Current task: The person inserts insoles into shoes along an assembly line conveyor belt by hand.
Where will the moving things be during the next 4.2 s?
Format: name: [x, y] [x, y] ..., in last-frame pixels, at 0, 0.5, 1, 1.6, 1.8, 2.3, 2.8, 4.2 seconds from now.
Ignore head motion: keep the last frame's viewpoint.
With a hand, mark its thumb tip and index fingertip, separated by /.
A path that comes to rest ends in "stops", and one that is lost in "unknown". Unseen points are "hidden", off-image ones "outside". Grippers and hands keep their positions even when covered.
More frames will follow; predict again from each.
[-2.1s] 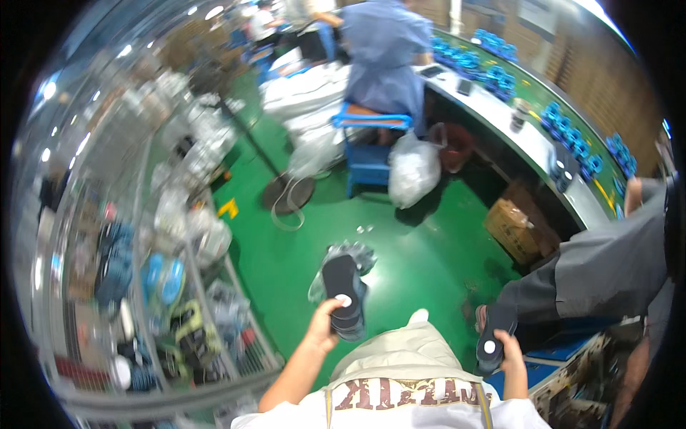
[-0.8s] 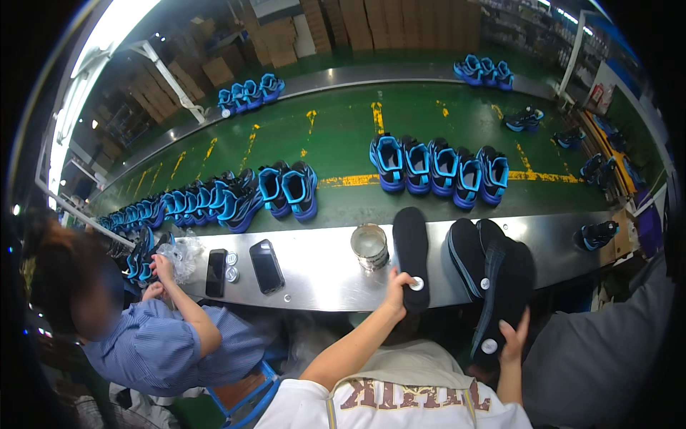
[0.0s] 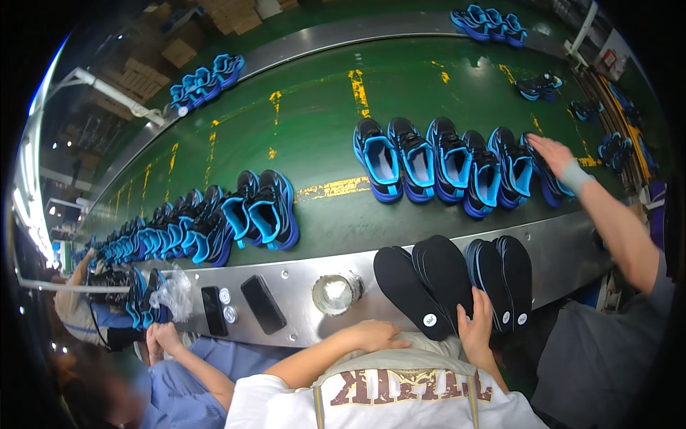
stack of black insoles: [446, 279] [445, 262] stops
black and blue sneaker: [377, 159] [380, 162] [385, 188] [381, 187] [378, 188] [384, 188] [381, 190] [368, 178]
black and blue sneaker: [448, 159] [448, 159] [448, 159] [448, 159] [448, 159] [448, 159] [448, 159] [454, 145]
black and blue sneaker: [480, 172] [480, 172] [480, 172] [480, 172] [480, 172] [480, 172] [480, 172] [481, 140]
black insole with blue underside: hidden hidden [396, 188] [390, 191] [387, 193] [394, 194] [393, 195] [378, 194]
left hand: [412, 345]/[398, 335] [378, 139]/[361, 127] [376, 166]/[370, 165] [377, 166]/[370, 164] [374, 168]/[374, 173] [376, 169]/[376, 177] [378, 171]/[374, 168] [450, 198]/[440, 191]
right hand: [462, 307]/[475, 290] [414, 332]/[432, 317] [420, 211]/[421, 209] [401, 212]/[407, 200] [403, 213]/[406, 210] [398, 207]/[402, 207] [403, 220]/[409, 213] [477, 178]/[496, 146]

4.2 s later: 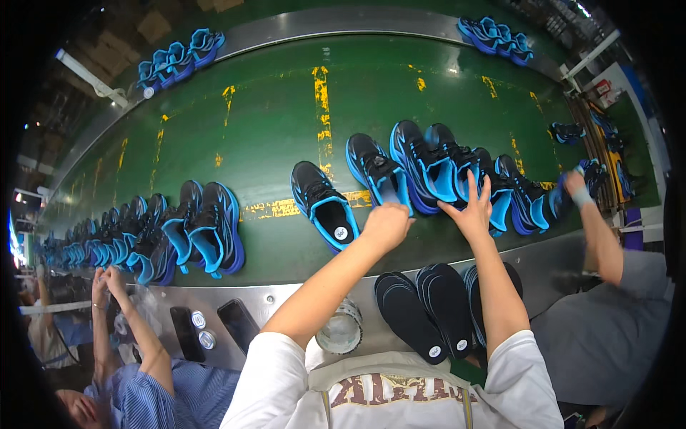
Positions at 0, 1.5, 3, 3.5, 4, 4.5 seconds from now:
black and blue sneaker: [377, 175] [384, 200] [386, 204] [379, 198] [367, 199] [359, 193]
black and blue sneaker: [452, 163] [451, 165] [451, 165] [451, 165] [451, 165] [476, 179]
black and blue sneaker: [491, 191] [491, 191] [491, 191] [491, 191] [491, 191] [506, 181]
black insole with blue underside: hidden [399, 208] [400, 215] [401, 206] [376, 204] [376, 204]
left hand: [411, 227]/[401, 218] [388, 178]/[377, 179] [390, 204]/[387, 183] [389, 200]/[385, 184] [354, 165]/[351, 164] [421, 152]/[403, 134]
right hand: [443, 205]/[470, 173] [409, 234]/[413, 227] [415, 253]/[417, 246] [387, 245]/[385, 207] [450, 219]/[456, 197] [490, 213]/[495, 204]

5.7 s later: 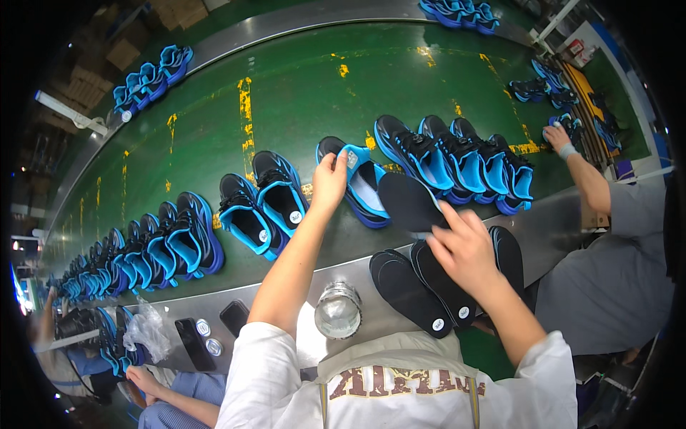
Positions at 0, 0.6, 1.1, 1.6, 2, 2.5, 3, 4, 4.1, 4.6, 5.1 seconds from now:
black and blue sneaker: [413, 154] [413, 154] [413, 154] [413, 154] [413, 154] [413, 154] [413, 154] [414, 172] [416, 171] [414, 173] [410, 174]
black insole with blue underside: [413, 206] [367, 186] [368, 183] [369, 179] [370, 182] stops
black insole with blue underside: hidden hidden hidden hidden hidden hidden hidden [473, 199] [454, 195] [431, 175] [422, 177]
left hand: [342, 153]/[340, 164] [346, 159]/[343, 164] [349, 163]/[349, 172] [349, 159]/[348, 168] [349, 161]/[339, 157] [357, 183]/[349, 166] [281, 159]/[286, 164] [422, 147]/[401, 157] [421, 144]/[404, 161] [417, 147]/[408, 164] [415, 147]/[403, 168]
right hand: [431, 246]/[437, 234] [377, 207]/[382, 194] [375, 199]/[378, 196] [377, 198]/[380, 196] [382, 208]/[384, 201] [392, 227]/[392, 216] [439, 248]/[442, 224] [472, 203]/[471, 203] [449, 192]/[450, 194] [440, 199]/[443, 195] [422, 192]/[423, 190]

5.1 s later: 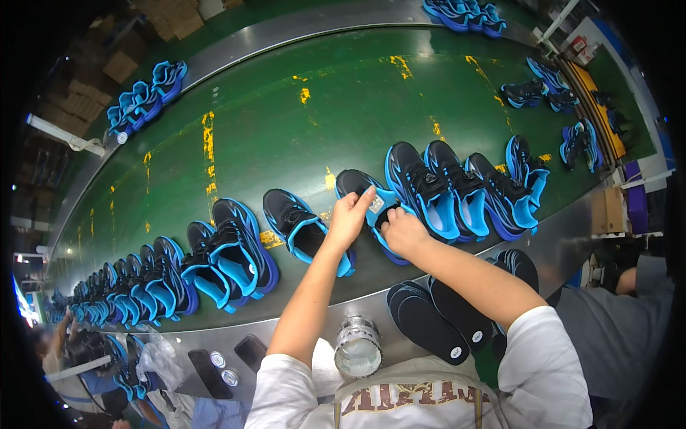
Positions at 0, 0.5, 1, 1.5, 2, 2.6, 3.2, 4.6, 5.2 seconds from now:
black and blue sneaker: [375, 214] [382, 217] [376, 217] [362, 212] stops
black insole with blue underside: hidden hidden hidden hidden [453, 312] [485, 295] [447, 213] [424, 196] [432, 208]
left hand: [374, 189]/[363, 213] [375, 191]/[363, 198] [379, 216]/[373, 203] [345, 205]/[341, 201] [348, 192]/[337, 190] [411, 208]/[404, 204] [422, 164]/[402, 178] [420, 168]/[407, 184] [429, 179]/[417, 194]
right hand: [389, 233]/[392, 229] [398, 240]/[394, 235] [408, 263]/[410, 252] [401, 261]/[399, 251] [432, 314]/[432, 293] [487, 325]/[498, 300] [457, 235]/[456, 231] [422, 213]/[422, 212] [434, 224]/[430, 221]

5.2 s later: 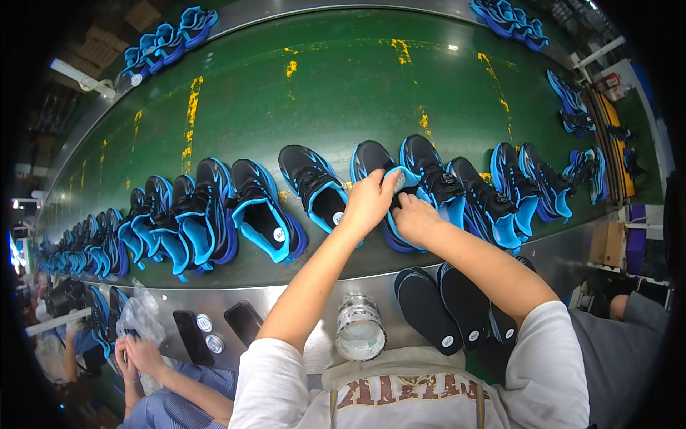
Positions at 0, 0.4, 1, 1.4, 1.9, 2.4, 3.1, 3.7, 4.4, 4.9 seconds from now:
black and blue sneaker: [483, 204] [483, 204] [483, 204] [483, 204] [483, 204] [483, 204] [483, 204] [483, 204] [480, 203] [500, 161]
black and blue sneaker: [513, 188] [513, 188] [513, 188] [513, 188] [513, 188] [513, 188] [513, 188] [513, 188] [513, 182] [524, 149]
black insole with blue underside: [401, 204] hidden hidden hidden hidden hidden [413, 211] stops
left hand: [398, 174]/[385, 186] [408, 178]/[393, 176] [405, 186]/[391, 176] [401, 171]/[385, 160] [414, 185]/[399, 176] [423, 188]/[405, 174] [403, 182]/[399, 173] [394, 201]/[394, 195] [391, 185]/[385, 171] [384, 177]/[376, 174]
right hand: [401, 221]/[399, 217] [398, 218]/[393, 204] [391, 214]/[384, 201] [409, 220]/[408, 213] [393, 209]/[386, 198] [385, 208]/[379, 198] [413, 248]/[412, 224] [429, 259]/[430, 247] [507, 230]/[524, 215] [530, 183]/[538, 165]

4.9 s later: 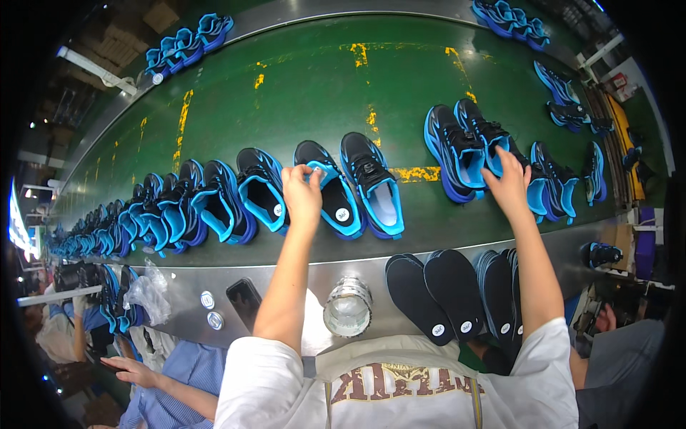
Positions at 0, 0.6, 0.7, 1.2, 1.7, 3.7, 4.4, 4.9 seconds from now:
black and blue sneaker: [372, 183] [372, 183] [372, 183] [376, 180] [398, 196] [393, 195] [402, 197] [371, 169]
black insole with blue underside: hidden [458, 285] [459, 284] [507, 234] [410, 202] [409, 203] [422, 212] [422, 212]
left hand: [316, 172]/[308, 169] [278, 193]/[271, 208] [307, 195]/[294, 210] [386, 161]/[369, 144] [388, 155]/[379, 176] [395, 174]/[381, 163] [401, 200]/[394, 187] [473, 157]/[459, 129]
right hand: [489, 175]/[498, 154] [462, 319]/[482, 296] [460, 318]/[481, 297] [505, 267]/[508, 264] [419, 222]/[422, 221] [423, 226]/[428, 220] [448, 266]/[446, 248] [466, 324]/[481, 308]

